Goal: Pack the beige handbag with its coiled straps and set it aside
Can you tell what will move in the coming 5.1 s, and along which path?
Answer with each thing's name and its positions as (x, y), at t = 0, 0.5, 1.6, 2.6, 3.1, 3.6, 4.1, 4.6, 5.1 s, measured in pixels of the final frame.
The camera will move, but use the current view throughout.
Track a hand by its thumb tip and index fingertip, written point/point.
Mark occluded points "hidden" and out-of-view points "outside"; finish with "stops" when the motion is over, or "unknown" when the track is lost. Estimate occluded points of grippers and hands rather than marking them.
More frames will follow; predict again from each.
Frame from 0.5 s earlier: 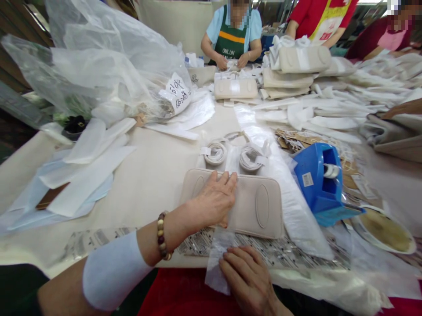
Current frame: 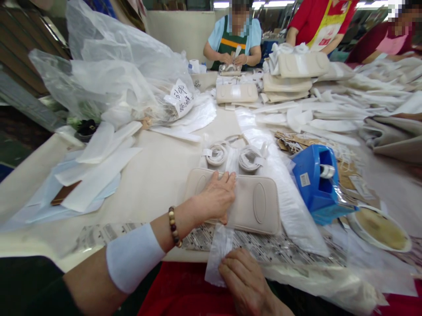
translucent wrapping strip: (222, 241) (231, 208) (232, 193) (234, 196) (234, 195) (232, 195) (230, 195) (231, 190) (233, 193)
piece of clear tape: hidden hidden hidden hidden (335, 237) (274, 209) (229, 188) (232, 197) hidden
left hand: (224, 224)/(235, 182) (226, 210)/(236, 184) (223, 215)/(234, 209) (211, 214)/(234, 206) (211, 213)/(235, 205) (215, 219)/(233, 205) (225, 222)/(232, 208) (220, 216)/(231, 203) (219, 213)/(234, 206)
right hand: (231, 276)/(216, 274) (238, 209)/(234, 218) (235, 192)/(235, 204) (346, 184)/(336, 196) (347, 228)/(340, 234) unknown

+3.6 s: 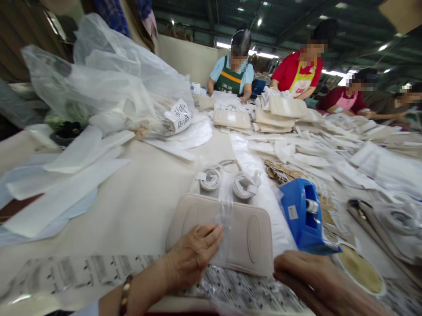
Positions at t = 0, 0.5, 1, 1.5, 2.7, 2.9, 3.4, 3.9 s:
piece of clear tape: (266, 244) (222, 216) (224, 227) hidden hidden hidden hidden hidden
piece of clear tape: hidden hidden hidden (332, 240) (268, 271) (222, 218) (221, 218) (218, 235)
left hand: (204, 252)/(224, 236) (214, 256)/(223, 240) (210, 249)/(224, 234) (210, 246)/(226, 239) (213, 253)/(224, 240) (214, 255)/(223, 243) (214, 255)/(221, 245) (212, 256)/(213, 259)

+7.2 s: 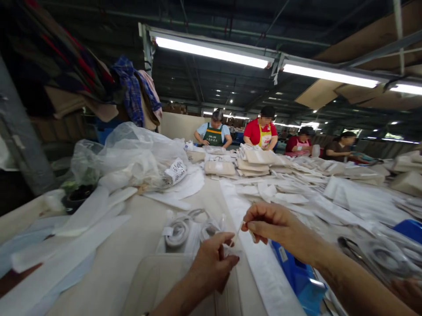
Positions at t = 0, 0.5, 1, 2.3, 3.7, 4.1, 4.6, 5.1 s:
brown hang tag with string: (231, 259) (223, 257) (231, 285) (236, 280) (230, 220) (218, 218) (209, 215) (205, 213)
left hand: (238, 261)/(240, 242) (229, 255)/(229, 257) (242, 299)/(248, 291) (244, 229)/(247, 236) (202, 219)/(206, 218) (203, 217)/(206, 219) (205, 218)/(208, 219) (207, 207)/(209, 206)
right hand: (247, 228)/(245, 229) (246, 228)/(242, 230) (251, 228)/(250, 231) (254, 228)/(249, 222) (209, 213)/(212, 215) (213, 217)/(210, 218) (219, 208)/(218, 211) unknown

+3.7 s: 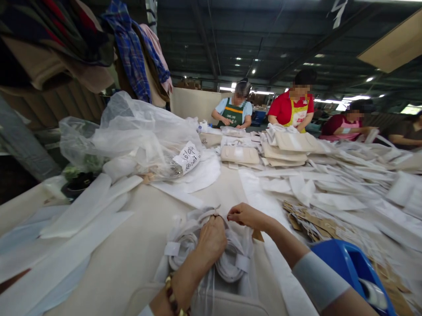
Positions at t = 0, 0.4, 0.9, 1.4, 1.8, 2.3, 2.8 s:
brown hang tag with string: (257, 234) (240, 229) (226, 223) (222, 224) (226, 231) (226, 220) (227, 220)
left hand: (217, 227)/(223, 224) (219, 225)/(223, 226) (221, 229)/(226, 232) (226, 221)/(228, 217) (233, 232)/(229, 210) (232, 226)/(232, 222) (231, 228)/(228, 215)
right hand: (227, 219)/(231, 224) (233, 227)/(228, 229) (241, 215)/(239, 217) unknown

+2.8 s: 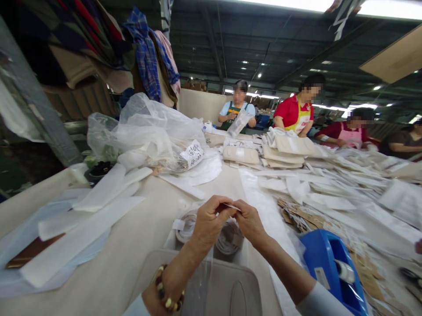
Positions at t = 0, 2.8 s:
brown hang tag with string: (228, 207) (236, 216)
left hand: (231, 209)/(228, 199) (126, 239)/(124, 227)
right hand: (233, 211)/(226, 209) (251, 197)/(250, 198)

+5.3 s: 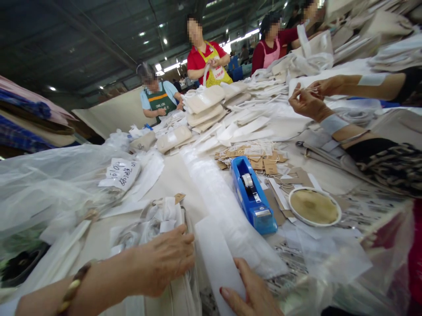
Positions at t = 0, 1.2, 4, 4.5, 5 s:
beige handbag with coiled straps: (145, 290) outside (165, 226) (171, 225) (177, 224)
white foam strip: (218, 259) (205, 271) hidden hidden hidden
white foam strip: (32, 285) (32, 285) (32, 285) (48, 268) outside
left hand: (174, 276)/(187, 271) (97, 308)/(99, 273) (83, 285)/(98, 273) (32, 285)/(26, 281) (12, 295)/(23, 288)
right hand: (227, 292)/(226, 267) outside (128, 274)/(122, 278) unknown

